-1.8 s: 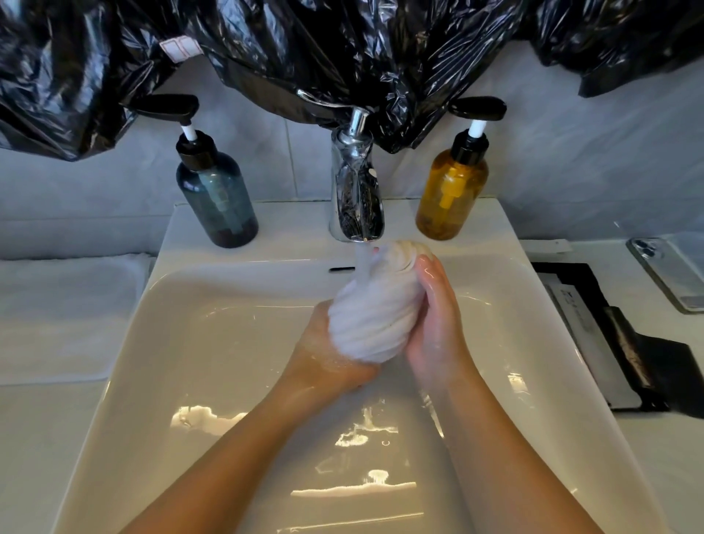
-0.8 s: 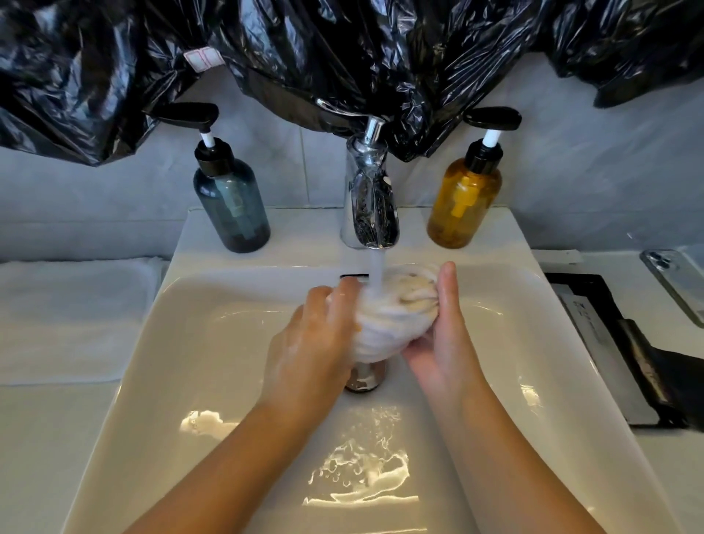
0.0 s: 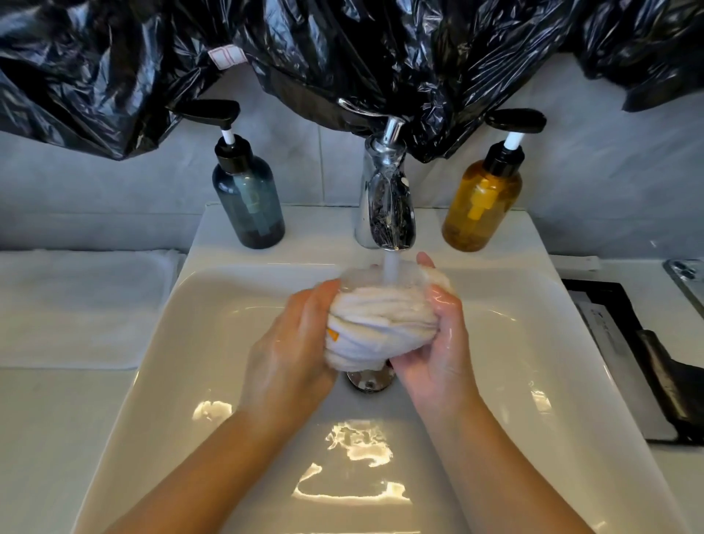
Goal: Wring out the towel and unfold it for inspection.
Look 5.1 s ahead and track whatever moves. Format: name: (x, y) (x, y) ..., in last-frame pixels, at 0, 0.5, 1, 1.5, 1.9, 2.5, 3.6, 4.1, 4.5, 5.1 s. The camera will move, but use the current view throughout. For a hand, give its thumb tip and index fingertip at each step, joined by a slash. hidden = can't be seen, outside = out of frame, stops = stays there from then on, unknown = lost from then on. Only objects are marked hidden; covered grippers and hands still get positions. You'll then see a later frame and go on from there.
white towel with orange lettering: (382, 322) (383, 338) (362, 315) (369, 314) (382, 342) (378, 343) (396, 358) (383, 341) (401, 310) (397, 358)
left hand: (342, 347)/(338, 284) (362, 419)/(384, 400) (363, 367)/(337, 311) (381, 318)/(369, 307) (376, 284)/(377, 296) (359, 265)/(379, 283) (391, 268)/(395, 265) (371, 263)/(371, 275) (403, 352)/(371, 306) (367, 352)/(341, 331)
right hand: (418, 296)/(407, 255) (389, 292)/(378, 304) (377, 266)/(368, 277) (387, 272)/(369, 274) (402, 297)/(370, 315) (391, 315)/(377, 299) unknown

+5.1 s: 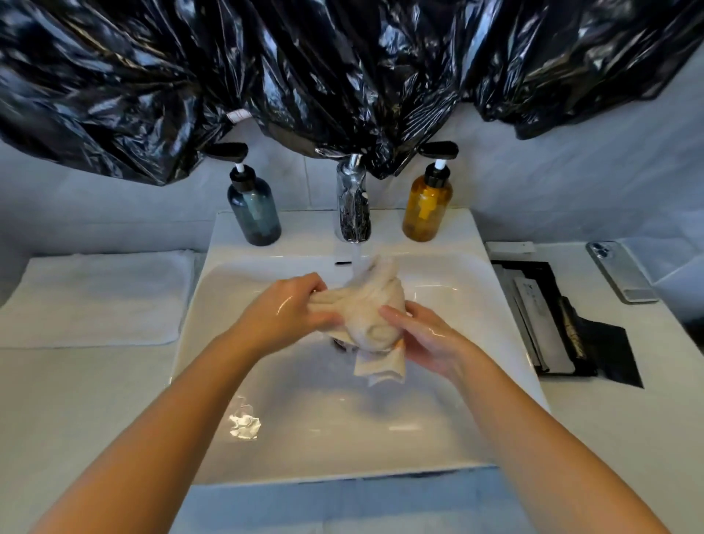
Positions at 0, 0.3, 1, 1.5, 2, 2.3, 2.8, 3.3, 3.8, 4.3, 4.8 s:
white towel with orange lettering: (365, 317) (380, 349) (362, 392) (355, 394) (361, 394) (360, 396) (358, 396) (388, 382) (363, 377) (363, 358) (365, 359)
left hand: (343, 312)/(325, 300) (325, 316)/(316, 313) (297, 382)/(304, 347) (237, 390)/(239, 363) (249, 422)/(252, 388) (247, 420)/(250, 393) (275, 407)/(251, 358) (294, 361)/(298, 333) (343, 269)/(342, 285) (353, 279)/(342, 270) (357, 291)/(353, 289)
right hand: (374, 309)/(373, 310) (394, 359)/(397, 337) (412, 409)/(404, 360) (508, 383)/(484, 357) (483, 402)/(476, 368) (406, 405)/(378, 360) (424, 380)/(418, 347) (360, 359)/(356, 345) (352, 290)/(351, 299) (366, 267)/(344, 282) (368, 272)/(351, 282)

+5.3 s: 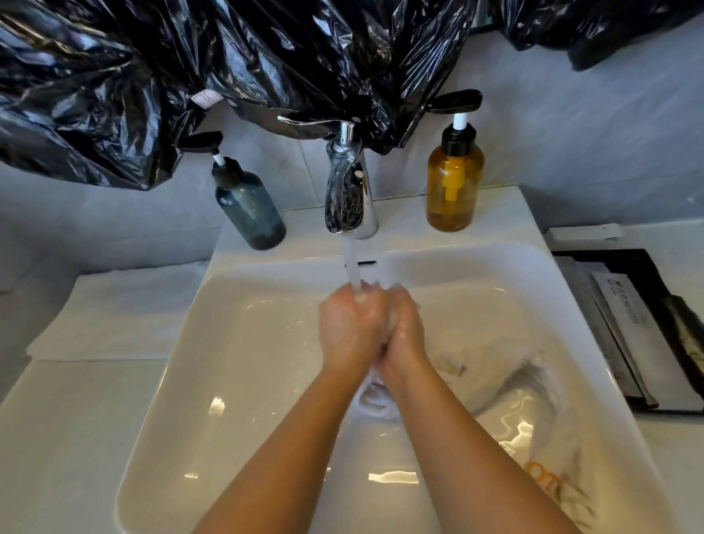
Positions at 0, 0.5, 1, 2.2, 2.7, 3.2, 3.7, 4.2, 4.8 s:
white towel with orange lettering: (381, 401) (372, 392) (378, 385) (371, 388) (365, 380) (379, 366) (386, 354) (370, 364) (368, 329)
left hand: (378, 285)/(381, 305) (332, 278)/(334, 289) (366, 314)/(360, 312) (362, 291)/(368, 296) (341, 271)/(344, 288) (346, 273)/(354, 305) (370, 292)/(379, 301) (349, 281)/(352, 302) (327, 295)/(315, 324)
right hand: (373, 293)/(366, 301) (360, 288)/(350, 299) (386, 274)/(373, 276) (360, 278)/(348, 292) (353, 301)/(341, 312) (400, 275)/(376, 292) (384, 264)/(356, 289) (369, 292)/(350, 306) (376, 283)/(360, 307)

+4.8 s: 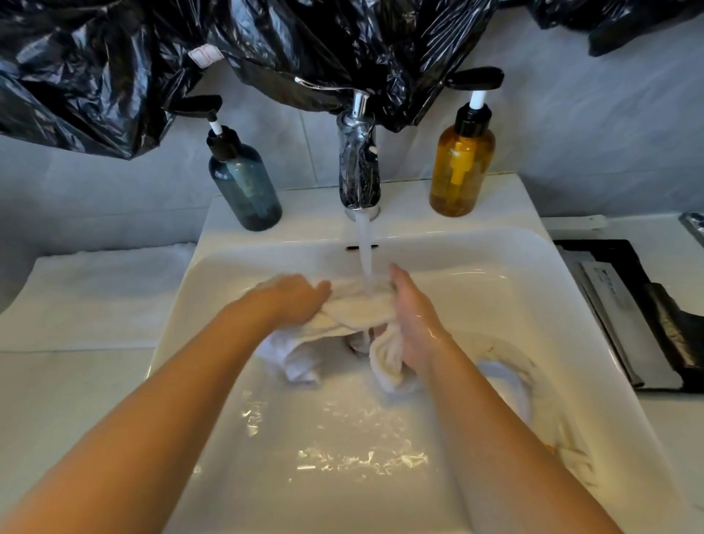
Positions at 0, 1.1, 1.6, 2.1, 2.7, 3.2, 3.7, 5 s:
white towel with orange lettering: (368, 314) (379, 335) (372, 332) (362, 317) (360, 305) (399, 297) (386, 334) (379, 312)
left hand: (327, 279)/(313, 309) (375, 269)/(371, 278) (343, 258)/(350, 270) (329, 290)/(313, 305) (328, 248)/(337, 272) (376, 285)/(380, 292) (377, 278)/(380, 288) (336, 241)/(349, 268)
right hand: (378, 267)/(360, 292) (374, 273)/(360, 278) (370, 276)/(362, 284) (381, 285)/(370, 296) (354, 291)/(353, 304) (405, 253)/(381, 273) (383, 272)/(358, 287) (365, 277)/(364, 294)

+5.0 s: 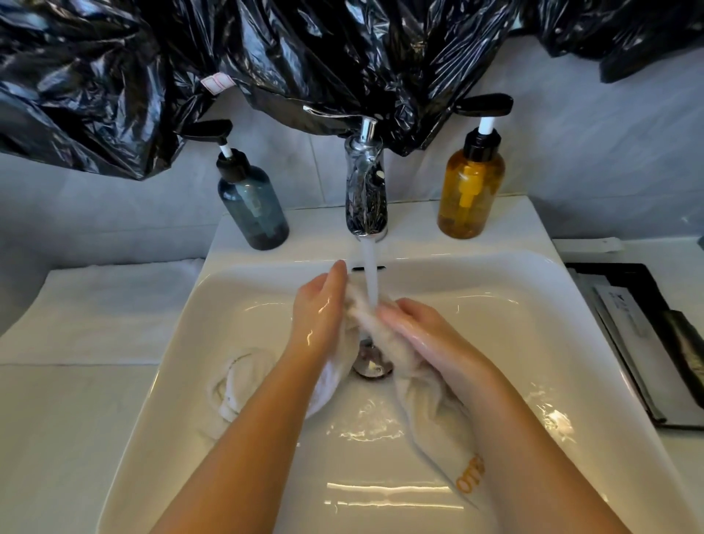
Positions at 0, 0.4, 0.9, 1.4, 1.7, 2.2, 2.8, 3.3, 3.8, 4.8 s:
white towel with orange lettering: (385, 336) (385, 357) (367, 341) (379, 343) (379, 325) (368, 333) (360, 337) (256, 391) (331, 377) (370, 330)
left hand: (341, 263)/(355, 290) (371, 292)/(376, 306) (341, 291)/(347, 311) (356, 261)/(351, 297) (343, 273)/(349, 263) (344, 262)/(352, 279) (356, 287)/(357, 289) (361, 275)/(364, 296) (359, 262)/(359, 278) (380, 400)/(358, 335)
right hand: (371, 300)/(370, 317) (367, 308)/(357, 310) (374, 304)/(360, 314) (378, 287)/(363, 312) (398, 305)/(391, 286) (383, 276)/(359, 293) (375, 293)/(356, 321) (365, 290)/(352, 311) (387, 287)/(386, 308) (402, 322)/(402, 311)

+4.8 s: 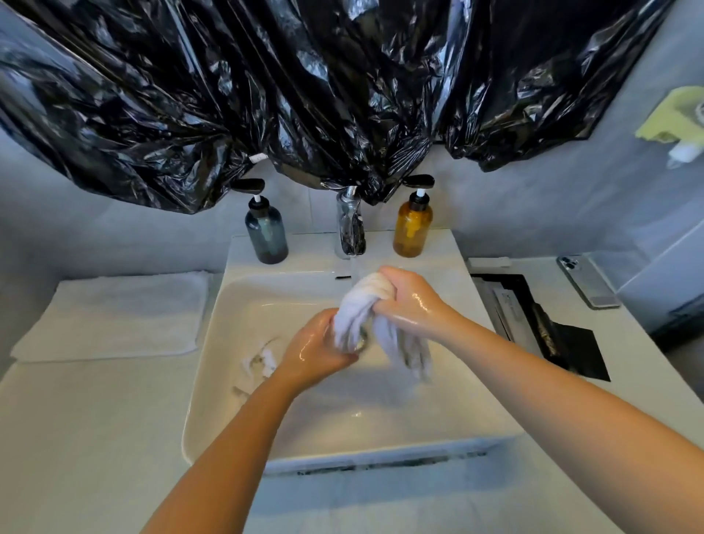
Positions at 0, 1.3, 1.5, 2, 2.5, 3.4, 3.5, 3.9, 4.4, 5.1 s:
white towel with orange lettering: (357, 310) (387, 249) (386, 255) (313, 265) (353, 307) (355, 337) (357, 331) (353, 322) (354, 303) (343, 312)
left hand: (362, 353)/(347, 317) (442, 122)/(453, 62) (475, 121)/(500, 52) (216, 292)/(213, 239) (348, 270)/(330, 249) (349, 290)/(352, 290) (359, 292)/(359, 294) (351, 281)/(342, 277) (358, 320)/(345, 287) (361, 335)/(349, 322)
right hand: (377, 304)/(378, 296) (337, 293)/(328, 234) (329, 295)/(328, 275) (351, 285)/(352, 261) (339, 275)/(340, 240) (352, 341)/(342, 346) (339, 346)/(342, 338) (334, 332)/(345, 321) (366, 283)/(352, 296) (357, 287)/(350, 294)

